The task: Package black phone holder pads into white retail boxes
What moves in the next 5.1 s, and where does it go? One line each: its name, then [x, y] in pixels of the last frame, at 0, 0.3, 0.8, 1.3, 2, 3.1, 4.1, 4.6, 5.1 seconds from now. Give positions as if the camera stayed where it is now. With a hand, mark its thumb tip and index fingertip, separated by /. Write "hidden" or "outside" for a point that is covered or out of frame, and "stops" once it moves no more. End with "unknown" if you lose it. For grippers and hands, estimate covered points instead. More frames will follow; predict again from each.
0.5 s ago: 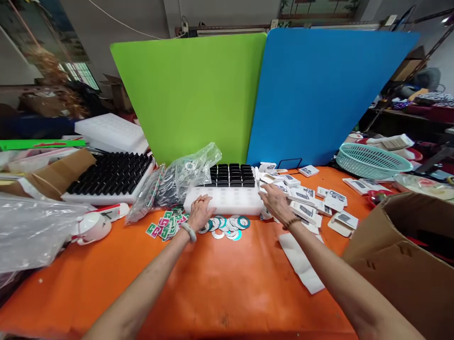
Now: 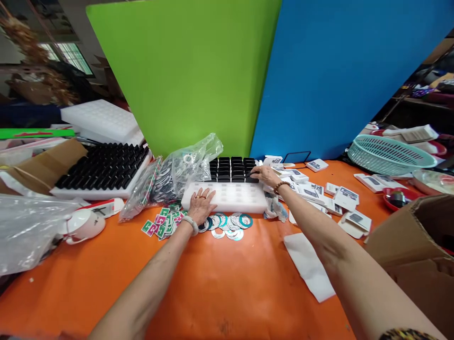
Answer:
black phone holder pad: [253, 177] [265, 203] [282, 297] stops
black phone holder pad: hidden hidden hidden [247, 177] [250, 247] [252, 303] stops
black phone holder pad: hidden hidden hidden hidden hidden [253, 173] [270, 257] stops
left hand: [214, 205]/[215, 193] [215, 204]/[215, 192] [216, 204]/[215, 192] [214, 205]/[214, 193] [216, 205]/[215, 192] [215, 204]/[215, 192] [220, 219]/[215, 193] [215, 231]/[214, 193] [216, 227]/[214, 193]
right hand: [252, 173]/[252, 174] [264, 198]/[264, 199] [278, 289]/[279, 286] [244, 178]/[243, 176] [251, 235]/[252, 235] [254, 165]/[254, 165] [233, 238]/[234, 233] [222, 222]/[225, 222] [237, 172]/[237, 172]

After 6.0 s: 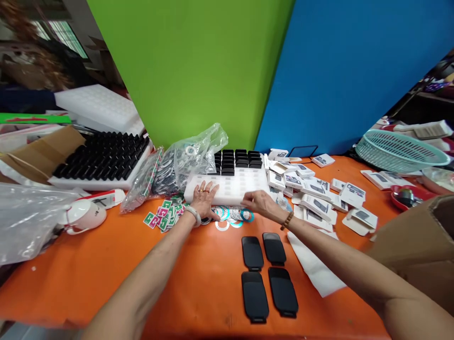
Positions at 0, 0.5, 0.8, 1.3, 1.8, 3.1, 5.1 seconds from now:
black phone holder pad: hidden [227, 164] [228, 251] [231, 304] stops
left hand: [219, 220]/[217, 186] [219, 219]/[217, 185] [220, 219]/[218, 185] [220, 219]/[217, 185] [220, 219]/[217, 186] [220, 219]/[217, 186] [205, 198]/[205, 184]
right hand: [242, 201]/[245, 205] [230, 159]/[229, 160] [227, 233]/[229, 234] [227, 216]/[227, 219] [215, 167]/[213, 169] [228, 164]/[226, 166] [201, 165]/[199, 167]

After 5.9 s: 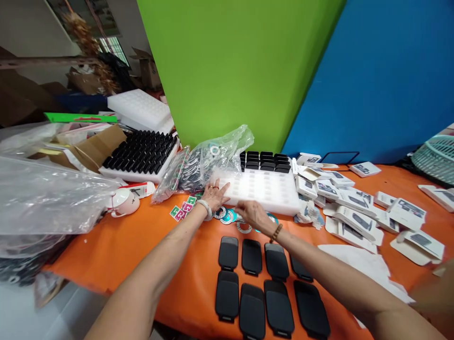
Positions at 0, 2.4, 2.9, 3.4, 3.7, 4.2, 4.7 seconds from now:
black phone holder pad: hidden [244, 174] [212, 240] [218, 232] stops
left hand: [228, 198]/[228, 183] [229, 198]/[229, 183] [202, 212]/[205, 200] [214, 259]/[210, 237] [228, 270]/[224, 244] [246, 270]/[242, 247] [248, 269]/[245, 248]
right hand: [237, 208]/[236, 212] [245, 164]/[246, 169] [213, 234]/[214, 239] [240, 250]/[236, 242] [263, 277]/[261, 254] [291, 283]/[289, 261] [294, 302]/[292, 271]

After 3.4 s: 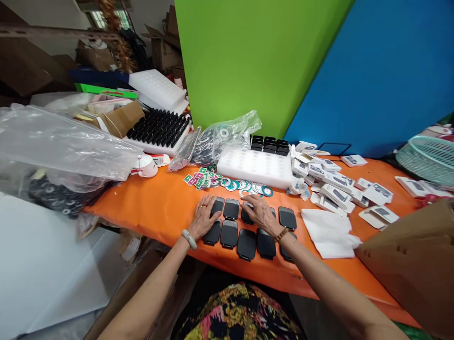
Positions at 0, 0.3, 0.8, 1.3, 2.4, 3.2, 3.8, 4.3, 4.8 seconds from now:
translucent white sleeve: hidden hidden hidden hidden hidden hidden hidden [336, 229] [352, 246]
left hand: [219, 211]/[216, 197] [230, 218]/[228, 202] [243, 219]/[241, 205] [245, 219]/[244, 207] [245, 222]/[244, 206] [245, 221]/[243, 206] [244, 219]/[243, 205] [267, 226]/[267, 210] [328, 252]/[316, 246]
right hand: [241, 203]/[238, 199] [256, 223]/[256, 210] [276, 229]/[277, 216] [277, 237]/[278, 221] [259, 247]/[261, 230] [293, 229]/[290, 219] [334, 237]/[327, 237] [332, 234]/[327, 236] [346, 262]/[341, 262]

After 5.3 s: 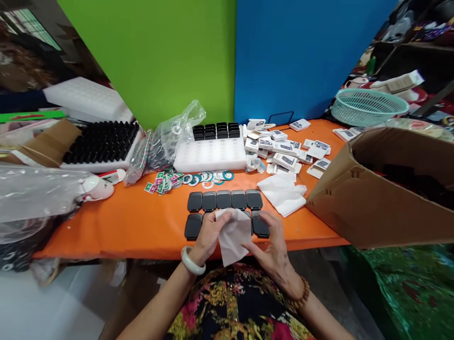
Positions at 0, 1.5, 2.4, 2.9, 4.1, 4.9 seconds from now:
black phone holder pad: [193, 227] [193, 227] [190, 230] [183, 230] [191, 248] [187, 239]
translucent white sleeve: [234, 234] [169, 286] [169, 265] [172, 265] [187, 252] [182, 237]
left hand: [234, 212]/[237, 215] [176, 259]/[171, 269] [167, 266]/[168, 270] [172, 264]/[174, 266] [189, 244]/[189, 251] [169, 228]/[161, 218]
right hand: [244, 239]/[257, 214] [197, 261]/[203, 263] [192, 236]/[193, 218] [186, 227]/[195, 220] [200, 243]/[202, 236] [192, 215]/[198, 223]

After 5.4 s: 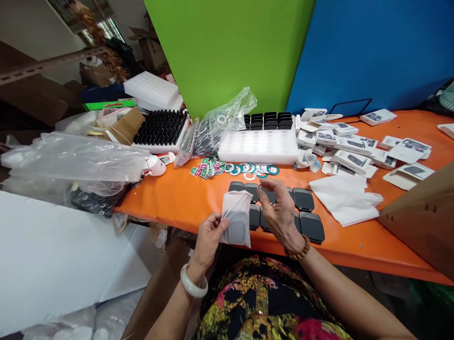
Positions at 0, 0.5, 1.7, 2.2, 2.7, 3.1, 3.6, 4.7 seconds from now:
black phone holder pad: [236, 225] [233, 228] [210, 206] [216, 207] stops
translucent white sleeve: [236, 219] [233, 227] [209, 207] [214, 208] stops
translucent white sleeve: hidden hidden hidden [349, 198] [357, 206] [274, 217] [259, 236] [239, 234]
left hand: [229, 219]/[228, 219] [227, 217]/[219, 208] [208, 201]/[202, 196] [214, 202]/[207, 198] [233, 199]/[223, 194] [269, 200]/[276, 204] [262, 221]/[262, 226] [235, 236]/[235, 240]
right hand: [258, 191]/[257, 185] [237, 220]/[234, 208] [365, 216]/[359, 215] [346, 203]/[344, 201] [363, 215]/[358, 218] [289, 231]/[285, 233] [268, 220]/[262, 207] [253, 219]/[254, 209]

